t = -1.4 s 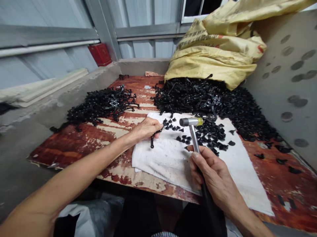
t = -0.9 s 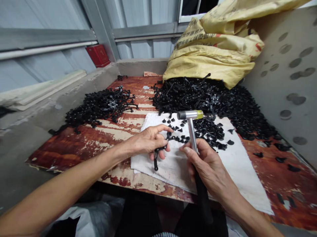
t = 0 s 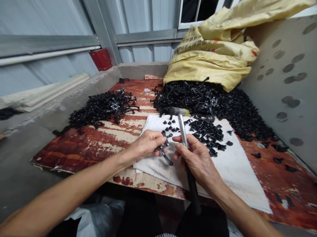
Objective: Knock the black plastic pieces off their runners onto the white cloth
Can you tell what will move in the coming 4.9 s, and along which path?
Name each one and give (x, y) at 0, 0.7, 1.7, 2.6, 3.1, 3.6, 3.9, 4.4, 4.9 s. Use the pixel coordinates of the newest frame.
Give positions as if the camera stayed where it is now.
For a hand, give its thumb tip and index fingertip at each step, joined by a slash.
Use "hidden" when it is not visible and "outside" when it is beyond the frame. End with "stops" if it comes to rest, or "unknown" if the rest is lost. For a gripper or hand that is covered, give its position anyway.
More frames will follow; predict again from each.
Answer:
mallet with yellow tip and black grip: (187, 151) (200, 162) (200, 162) (188, 138) (190, 138) (188, 142) (185, 141) (196, 152) (196, 150)
black plastic branched runner: (164, 146) (160, 135) (159, 135) (159, 134) (160, 135) (168, 140) (164, 148) (158, 123) (158, 123)
left hand: (169, 139)/(165, 147) (166, 128)/(162, 133) (167, 128)/(162, 133) (163, 130)/(160, 133) (162, 131)/(161, 135) (163, 134)/(162, 133) (168, 141)/(165, 148) (160, 119)/(156, 122) (161, 118)/(156, 122)
right hand: (175, 142)/(174, 141) (188, 152)/(189, 154) (188, 152)/(190, 154) (196, 145)/(181, 127) (198, 144)/(184, 126) (177, 138)/(180, 147) (175, 137)/(177, 145) (186, 143)/(188, 150) (188, 144)/(188, 149)

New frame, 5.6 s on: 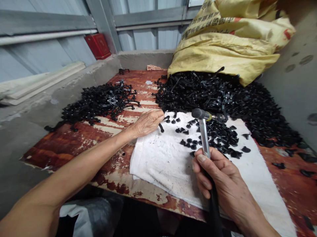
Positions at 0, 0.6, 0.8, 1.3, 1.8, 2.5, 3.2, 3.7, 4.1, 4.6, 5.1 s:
mallet with yellow tip and black grip: (208, 161) (208, 162) (208, 161) (204, 131) (194, 131) (215, 135) (230, 172) (231, 169) stops
left hand: (164, 117)/(157, 121) (164, 117)/(157, 122) (164, 117)/(157, 121) (163, 117)/(157, 123) (162, 117)/(159, 126) (160, 114)/(163, 116) (166, 123)/(167, 124) (166, 119)/(166, 121) (167, 118)/(167, 121) stops
right hand: (197, 153)/(197, 158) (197, 153)/(196, 158) (197, 154)/(195, 156) (201, 136)/(193, 113) (198, 136)/(187, 116) (208, 137)/(199, 117) (229, 158)/(222, 142) (231, 160)/(225, 143) stops

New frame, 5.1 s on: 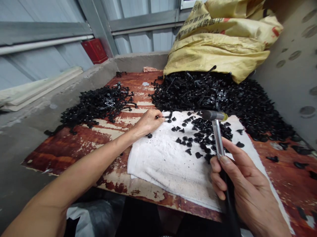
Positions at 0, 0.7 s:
mallet with yellow tip and black grip: (222, 161) (214, 165)
right hand: (221, 154)/(218, 138) (210, 154)/(204, 137)

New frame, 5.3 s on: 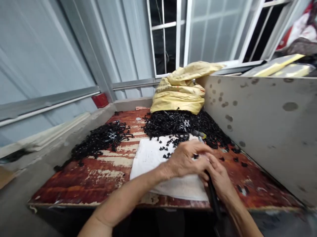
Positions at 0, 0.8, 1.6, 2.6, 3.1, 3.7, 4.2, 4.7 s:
mallet with yellow tip and black grip: (207, 172) (203, 161) (205, 170) (205, 173) stops
black plastic branched runner: (197, 157) hidden (192, 174) (159, 166) (157, 167) (157, 163) stops
left hand: (204, 159)/(212, 158) (165, 139)/(161, 140) (190, 173)/(190, 161) (162, 162)/(163, 157) (160, 164)/(159, 169) (160, 160)/(158, 165) (160, 159)/(159, 165) (160, 158)/(154, 164)
right hand: (198, 156)/(194, 151) (197, 156)/(198, 160) (195, 164)/(199, 166) (196, 166)/(197, 170) stops

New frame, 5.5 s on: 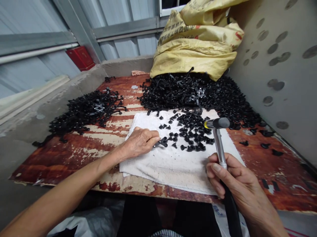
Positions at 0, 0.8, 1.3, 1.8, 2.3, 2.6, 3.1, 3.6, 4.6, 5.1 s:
mallet with yellow tip and black grip: (223, 168) (218, 170) (199, 155) (203, 155) (199, 159) (184, 151) (175, 146) (202, 164) (202, 163) (192, 139)
black plastic branched runner: (155, 144) (155, 141) (155, 142) (154, 144) (151, 145) (157, 151) (156, 156) (151, 135) stops
left hand: (158, 137)/(149, 144) (158, 137)/(150, 141) (158, 137)/(151, 144) (159, 137)/(151, 146) (155, 137)/(150, 145) (162, 138)/(154, 148) (165, 147)/(159, 154) (157, 126)/(154, 133) (157, 127)/(153, 131) (157, 127)/(152, 130)
right hand: (211, 161)/(207, 161) (215, 163)/(207, 174) (203, 164)/(184, 138) (204, 163)/(186, 135) (195, 161)/(183, 141) (168, 140)/(176, 147) (163, 138)/(166, 137) (190, 154)/(193, 154) (190, 153)/(192, 154) (188, 139)/(179, 126)

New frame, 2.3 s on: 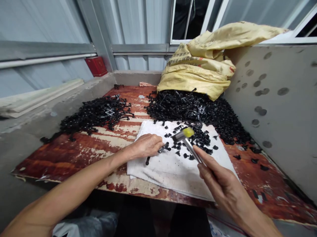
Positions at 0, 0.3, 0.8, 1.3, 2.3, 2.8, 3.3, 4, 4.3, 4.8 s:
mallet with yellow tip and black grip: (203, 165) (191, 156) (183, 152) (205, 169) (204, 168) (196, 147) (197, 142) (191, 144) (184, 146) (197, 153)
black plastic branched runner: (158, 150) (166, 155) (166, 159) (159, 141) (159, 140) (159, 139) (159, 140) (161, 138) (163, 142) (160, 134)
left hand: (162, 143)/(158, 150) (170, 144)/(163, 152) (174, 152)/(167, 158) (164, 134)/(161, 139) (164, 134)/(161, 138) (164, 135)/(160, 137) (163, 135)/(160, 138) (162, 133)/(162, 136) (162, 137)/(162, 141) (163, 133)/(158, 138)
right hand: (200, 165)/(189, 148) (178, 146)/(183, 152) (173, 144)/(174, 144) (195, 159)/(197, 161) (196, 159)/(195, 161) (193, 147)/(185, 136) (195, 144)/(187, 120) (186, 144)/(178, 133) (174, 138)/(177, 145) (189, 141)/(187, 142)

